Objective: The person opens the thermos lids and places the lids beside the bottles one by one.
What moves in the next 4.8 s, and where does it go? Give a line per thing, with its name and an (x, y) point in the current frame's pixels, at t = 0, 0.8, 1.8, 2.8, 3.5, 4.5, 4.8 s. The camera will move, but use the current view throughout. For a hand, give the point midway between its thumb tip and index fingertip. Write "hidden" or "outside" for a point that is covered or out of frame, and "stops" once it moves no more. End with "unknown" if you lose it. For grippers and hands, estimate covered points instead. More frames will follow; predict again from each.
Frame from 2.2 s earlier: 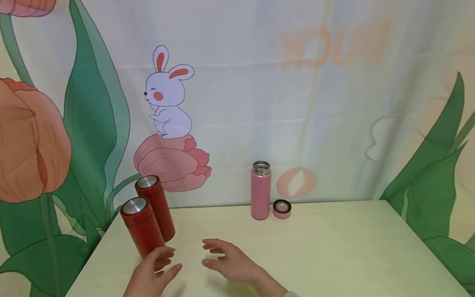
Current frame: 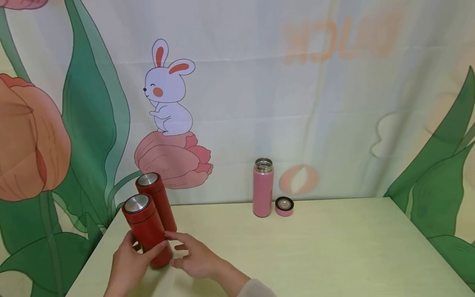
red thermos bottle: (149, 233) (168, 238) (195, 238) (237, 234) (259, 237) (265, 242) (264, 243)
red thermos lid with silver top: (137, 207) (159, 209) (188, 209) (235, 207) (258, 210) (266, 216) (266, 216)
left hand: (159, 224) (175, 226) (200, 225) (237, 225) (256, 228) (261, 234) (260, 235)
right hand: (170, 236) (182, 235) (201, 232) (236, 229) (254, 232) (258, 236) (258, 236)

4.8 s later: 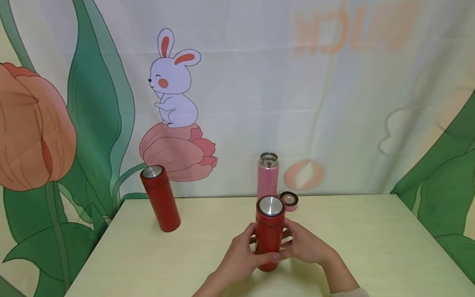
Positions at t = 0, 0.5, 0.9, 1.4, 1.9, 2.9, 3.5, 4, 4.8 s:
right hand: (262, 230) (262, 230) (265, 228) (267, 223) (268, 210) (254, 206) stops

